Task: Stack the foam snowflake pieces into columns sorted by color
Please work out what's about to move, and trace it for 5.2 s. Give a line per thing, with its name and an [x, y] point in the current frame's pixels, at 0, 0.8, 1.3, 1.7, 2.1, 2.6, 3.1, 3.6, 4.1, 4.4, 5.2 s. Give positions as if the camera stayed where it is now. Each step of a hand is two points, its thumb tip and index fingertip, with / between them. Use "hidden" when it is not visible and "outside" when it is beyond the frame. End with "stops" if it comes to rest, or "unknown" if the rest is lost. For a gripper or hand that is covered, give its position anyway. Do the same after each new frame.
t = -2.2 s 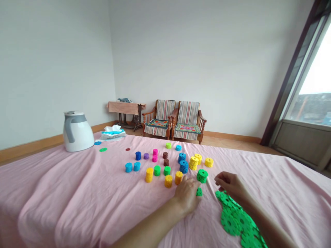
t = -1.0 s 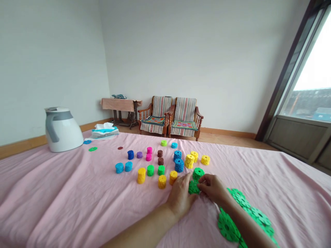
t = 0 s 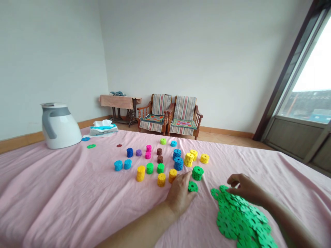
green foam snowflake piece: [224, 189] [223, 189] [198, 182] [193, 184] [193, 185] [193, 185] [193, 185] hidden hidden hidden hidden
green foam snowflake piece: [215, 193] [215, 193] [215, 193] [215, 193] [215, 193] [215, 193] [213, 184] [193, 183] stops
left hand: [196, 195]/[194, 173] [196, 195]/[194, 173] [194, 194]/[195, 174] [194, 195]/[195, 175] [197, 195]/[196, 177] [197, 194]/[194, 172] [197, 194]/[194, 172] [196, 193]/[194, 173] [195, 193]/[197, 179] [195, 193]/[197, 177] [196, 193]/[197, 184]
right hand: [229, 188]/[228, 184] [226, 189]/[226, 189] [200, 179]/[202, 182] [195, 183]/[197, 186] [213, 179]/[215, 183] [217, 194]/[217, 190] [213, 182]/[217, 184] [196, 182]/[199, 184] [196, 181]/[199, 182] [197, 180]/[199, 181] [193, 181]/[196, 184]

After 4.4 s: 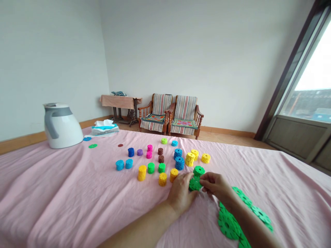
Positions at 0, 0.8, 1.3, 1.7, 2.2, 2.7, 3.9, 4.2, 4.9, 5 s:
pile of green foam snowflakes: [245, 218] [245, 218] [245, 218] [245, 218] [245, 218] [242, 215] [233, 195] [220, 182] [216, 183] [215, 182]
left hand: [196, 193]/[198, 177] [197, 192]/[198, 183] [198, 194]/[198, 183] [200, 194]/[198, 182] [200, 194]/[198, 183] stops
right hand: [198, 180]/[200, 181] [194, 181]/[197, 184] [196, 178]/[198, 183] [224, 188]/[224, 188] [236, 202]/[233, 199] [234, 245]/[219, 202] [232, 209]/[240, 190] [219, 188]/[223, 175] [216, 184]/[214, 180] [214, 185]/[214, 179]

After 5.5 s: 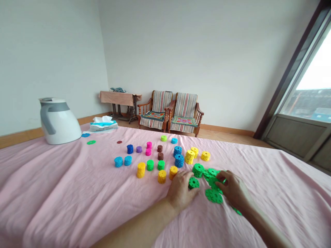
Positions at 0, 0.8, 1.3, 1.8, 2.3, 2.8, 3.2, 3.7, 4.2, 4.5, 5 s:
green foam snowflake piece: [220, 180] [220, 178] [194, 180] [194, 181] [194, 181] hidden hidden hidden hidden hidden hidden
green foam snowflake piece: hidden hidden hidden [225, 181] [226, 183] [194, 179] [194, 180] [194, 180] hidden hidden hidden
green foam snowflake piece: hidden hidden hidden hidden hidden hidden [217, 198] [219, 194] [195, 178] stops
right hand: [218, 182]/[217, 182] [218, 177]/[220, 181] [197, 179]/[200, 183] [222, 182]/[221, 180] [220, 184]/[222, 183] [196, 177]/[199, 180] [210, 183]/[212, 185] [221, 196]/[220, 192] [198, 177]/[201, 179] [199, 176]/[201, 179] [215, 196]/[213, 191]

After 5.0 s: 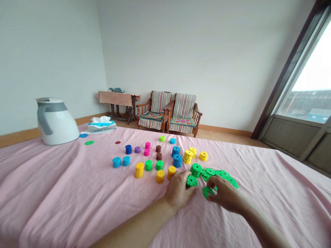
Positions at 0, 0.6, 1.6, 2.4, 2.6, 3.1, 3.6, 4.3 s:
green foam snowflake piece: [208, 192] [192, 179] [192, 180] [192, 179] [192, 179] [192, 179] hidden hidden
green foam snowflake piece: hidden hidden hidden hidden [215, 175] [211, 176] [192, 176] [192, 178]
left hand: [197, 190]/[195, 177] [197, 188]/[195, 175] [190, 190]/[193, 167] [192, 187]/[193, 167] [193, 188]/[194, 168] [194, 186]/[195, 172] [192, 187]/[191, 165] [193, 188]/[193, 168]
right hand: [212, 196]/[210, 191] [194, 177]/[197, 179] [202, 186]/[195, 184] [203, 186]/[195, 181] [214, 176]/[209, 170] [214, 174]/[209, 176] [194, 175]/[195, 177] [210, 172]/[208, 172]

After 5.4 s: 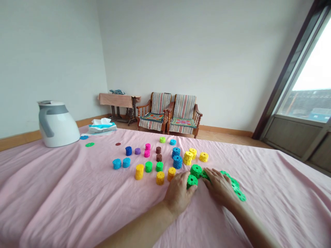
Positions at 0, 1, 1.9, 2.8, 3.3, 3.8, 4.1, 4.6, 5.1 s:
green foam snowflake piece: [205, 174] [193, 177] [192, 178] [192, 178] [192, 178] hidden hidden hidden hidden
green foam snowflake piece: hidden hidden [208, 179] [210, 179] [212, 181] [194, 176] stops
right hand: [205, 178]/[204, 168] [196, 175]/[196, 175] [205, 181]/[205, 177] [207, 182]/[207, 175] [211, 183]/[212, 182] [197, 173]/[198, 175] [200, 174]/[200, 175] [199, 175]/[189, 169] [197, 178]/[189, 176]

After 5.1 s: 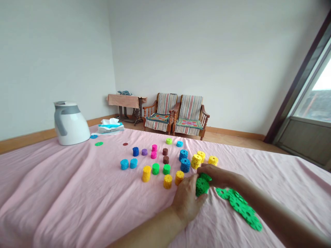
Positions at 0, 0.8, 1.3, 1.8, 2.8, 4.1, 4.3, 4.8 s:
right hand: [207, 183]/[198, 180] [215, 181]/[198, 173] [209, 181]/[205, 182] [221, 173]/[216, 166] [219, 183]/[208, 169] [212, 178]/[208, 176] [211, 178]/[208, 176] [225, 181]/[222, 181]

